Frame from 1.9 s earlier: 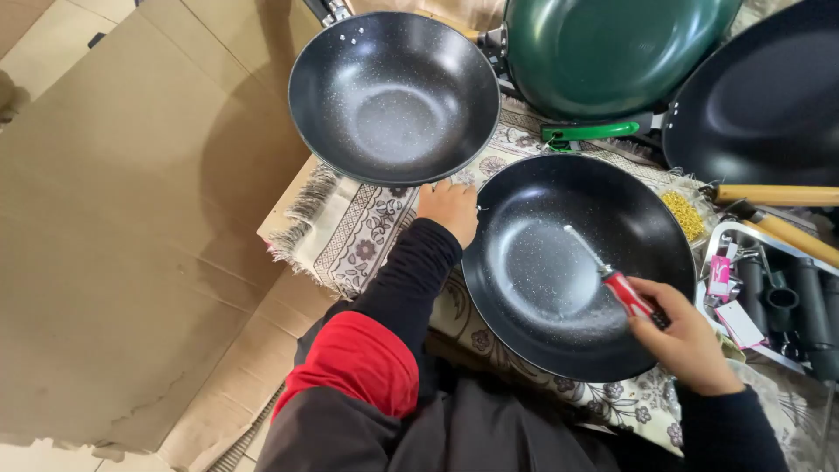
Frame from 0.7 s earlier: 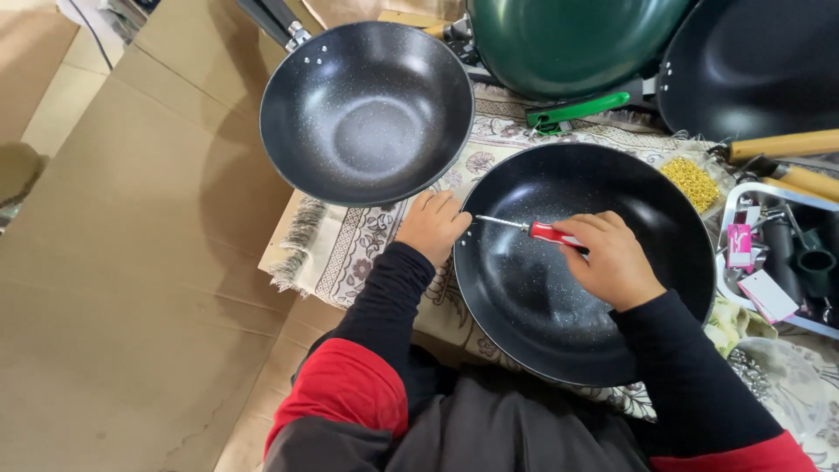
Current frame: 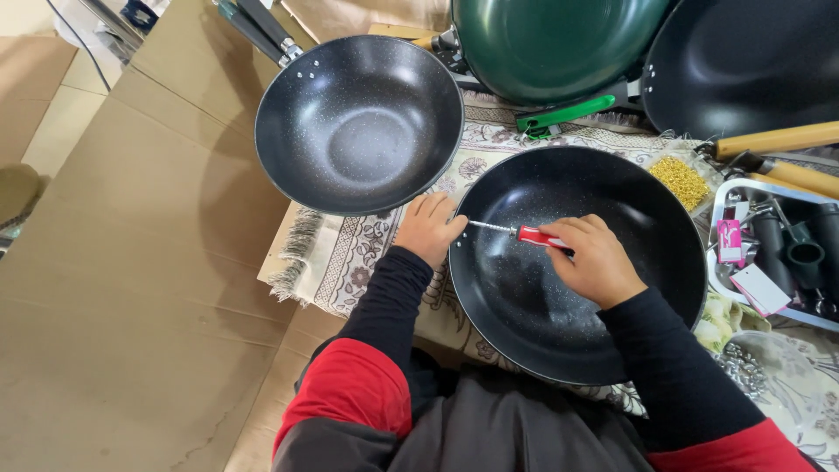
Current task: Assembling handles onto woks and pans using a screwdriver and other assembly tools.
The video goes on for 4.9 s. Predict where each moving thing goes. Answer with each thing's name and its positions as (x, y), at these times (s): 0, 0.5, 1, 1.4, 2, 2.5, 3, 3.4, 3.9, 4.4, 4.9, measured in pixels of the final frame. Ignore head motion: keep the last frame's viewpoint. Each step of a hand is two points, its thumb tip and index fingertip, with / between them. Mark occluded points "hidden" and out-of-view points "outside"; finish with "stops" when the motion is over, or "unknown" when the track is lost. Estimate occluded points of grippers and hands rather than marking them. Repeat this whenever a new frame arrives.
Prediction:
left hand: (461, 214)/(460, 220) (459, 213)/(458, 221) (458, 214)/(457, 222) (460, 213)/(458, 221) (467, 216)/(459, 219) (466, 215)/(458, 218) (463, 215)/(457, 218) (463, 215)/(457, 217) (458, 220)/(459, 223) (459, 225)/(459, 227) (460, 232)/(458, 228)
right hand: (549, 253)/(542, 231) (547, 250)/(540, 230) (541, 254)/(541, 235) (552, 260)/(549, 232) (558, 254)/(561, 219) (562, 225)/(567, 209) (569, 221)/(570, 211) (567, 223)/(567, 220) (583, 235)/(583, 223) (575, 240)/(577, 227) (574, 243)/(575, 228)

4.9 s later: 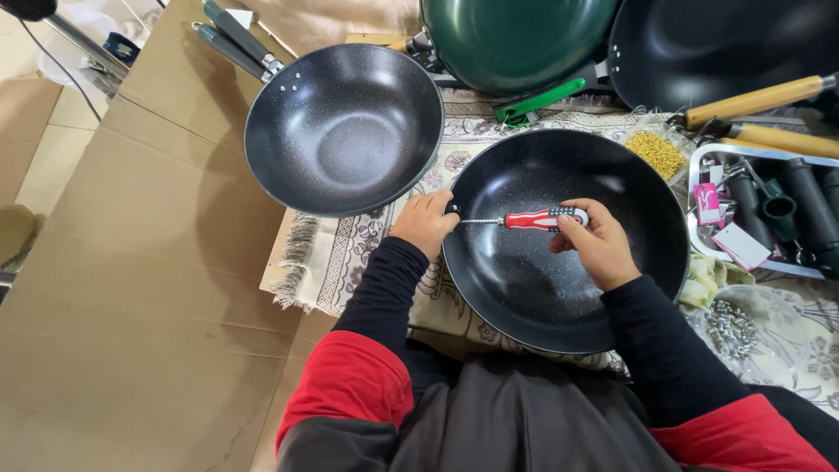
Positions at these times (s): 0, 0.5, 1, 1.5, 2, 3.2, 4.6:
right hand: (562, 219)/(562, 205) (562, 231)/(565, 202) (563, 211)/(559, 230) (573, 218)/(569, 202) (566, 226)/(567, 202) (566, 232)/(568, 206) (564, 223)/(565, 200)

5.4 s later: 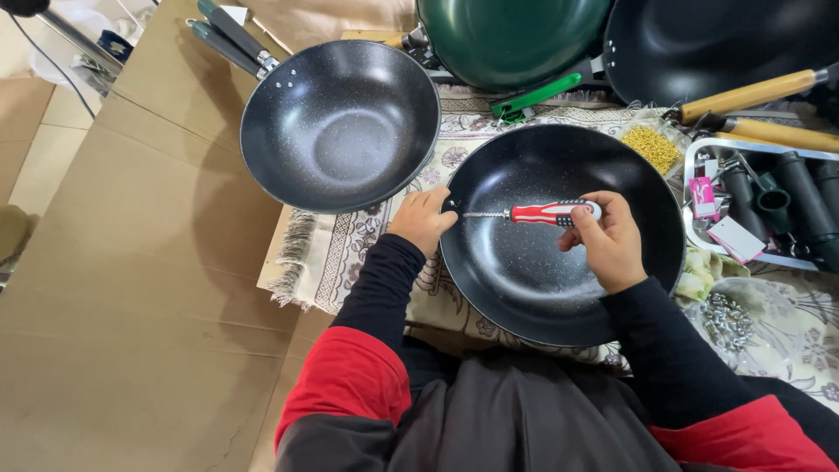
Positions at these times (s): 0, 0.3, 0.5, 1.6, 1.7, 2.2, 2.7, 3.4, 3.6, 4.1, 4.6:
flag-patterned screwdriver: (530, 214) (520, 223) stops
right hand: (580, 209)/(585, 199) (570, 219)/(570, 208) (566, 220)/(568, 208) (562, 223)/(561, 204) (564, 233)/(564, 204) (560, 211)/(553, 224) (562, 221)/(556, 211) (552, 225)/(550, 211) stops

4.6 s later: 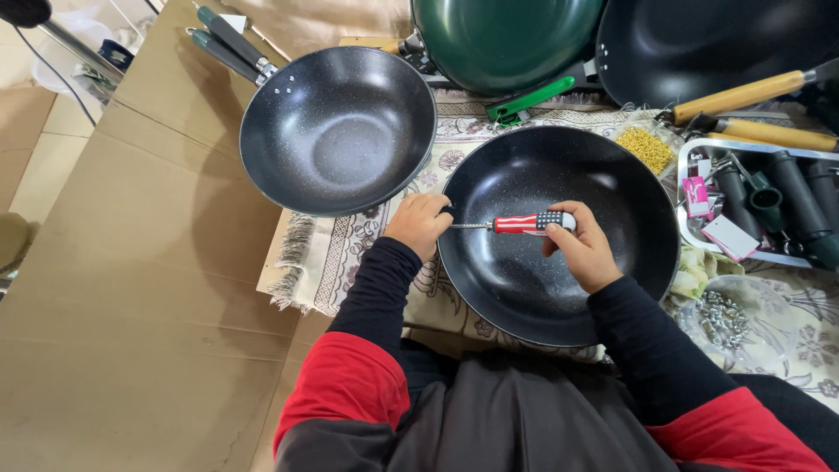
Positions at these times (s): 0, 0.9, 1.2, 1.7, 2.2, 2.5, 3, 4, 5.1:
flag-patterned screwdriver: (511, 226) (512, 223) (512, 224) (512, 223) (513, 225) (526, 227) (596, 269) (744, 197) (749, 198)
left hand: (442, 216)/(445, 222) (443, 216)/(445, 223) (441, 216)/(444, 222) (441, 216)/(444, 222) (445, 216)/(446, 222) (449, 219)/(449, 223) (523, 282)/(550, 255) (720, 266)/(728, 233) (456, 232)/(450, 198)
right hand: (550, 227)/(548, 211) (550, 223)/(550, 210) (552, 220)/(550, 211) (549, 221)/(551, 214) (549, 220)/(552, 216) (567, 227)/(572, 212) (651, 277)/(655, 249) (754, 229)/(778, 214) (606, 346)/(616, 340)

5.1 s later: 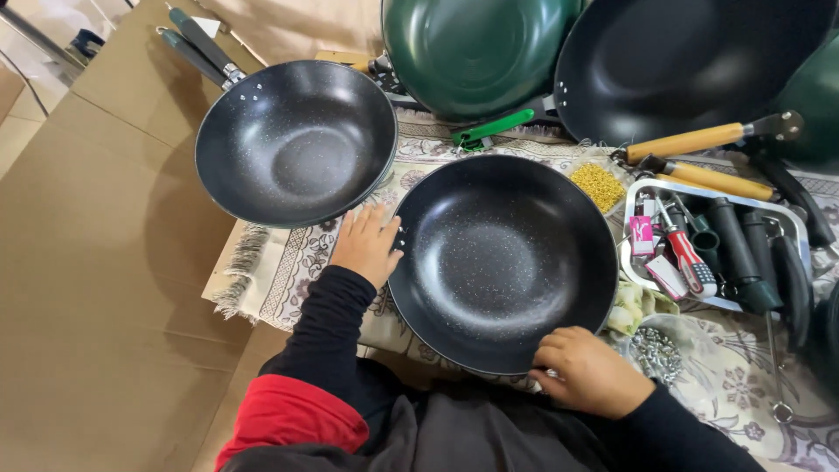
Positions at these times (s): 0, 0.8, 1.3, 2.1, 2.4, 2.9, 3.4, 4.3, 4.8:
black speckled wok: (502, 264) (478, 249) (471, 256) (461, 258) (453, 259) (461, 257) (459, 258) (438, 266) (431, 269)
black cylindrical pan handle: (762, 256) (762, 256) (762, 256) (762, 256) (762, 256) (762, 256) (766, 243) (752, 248) (792, 244)
left hand: (399, 252)/(396, 218) (474, 386)/(495, 356) (505, 392)/(532, 346) (590, 316)/(623, 285) (586, 307)/(601, 280) (594, 306)/(615, 264) (592, 306)/(600, 275) (579, 288)/(580, 267) (573, 288)/(571, 268)
right hand: (529, 376)/(539, 371) (533, 362)/(539, 342) (561, 345)/(568, 334) (666, 273)/(679, 251) (690, 271)/(695, 261) (663, 256)/(661, 257) (762, 258)/(754, 250) (735, 267)/(764, 264) (805, 278)/outside

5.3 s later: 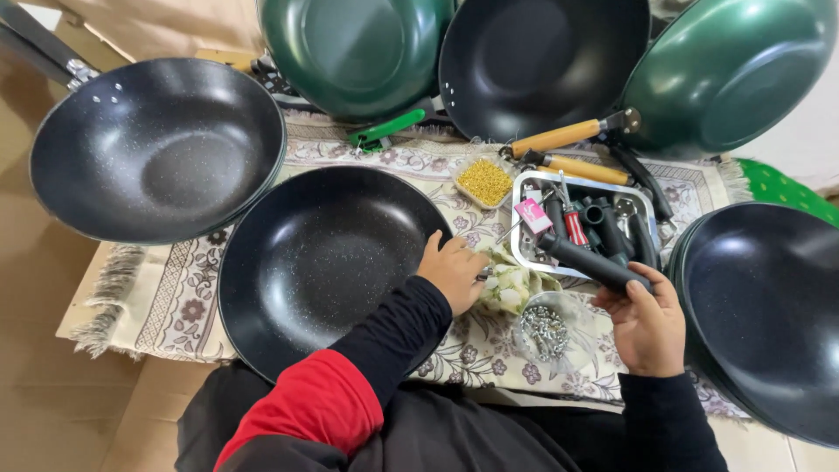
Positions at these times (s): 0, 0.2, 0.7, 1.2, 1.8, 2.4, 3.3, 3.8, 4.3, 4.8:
black cylindrical pan handle: (594, 265) (580, 275) (571, 282) (561, 282) (544, 282) (535, 287) (541, 281) (558, 279) (550, 283) (545, 289)
left hand: (481, 281)/(484, 260) (484, 288)/(486, 269) (487, 291)/(482, 272) (492, 297)/(496, 266) (519, 295)/(511, 274) (523, 295)/(517, 272) (508, 290)/(509, 266) (486, 305)/(484, 282) (490, 299)/(478, 281) (489, 298)/(477, 280)
right hand: (633, 285)/(633, 267) (627, 285)/(619, 273) (614, 291)/(607, 274) (603, 286)/(593, 269) (585, 264)/(563, 268) (552, 303)/(543, 273) (557, 294)/(558, 265) (572, 290)/(571, 261) (565, 292)/(566, 265) (562, 300)/(564, 274)

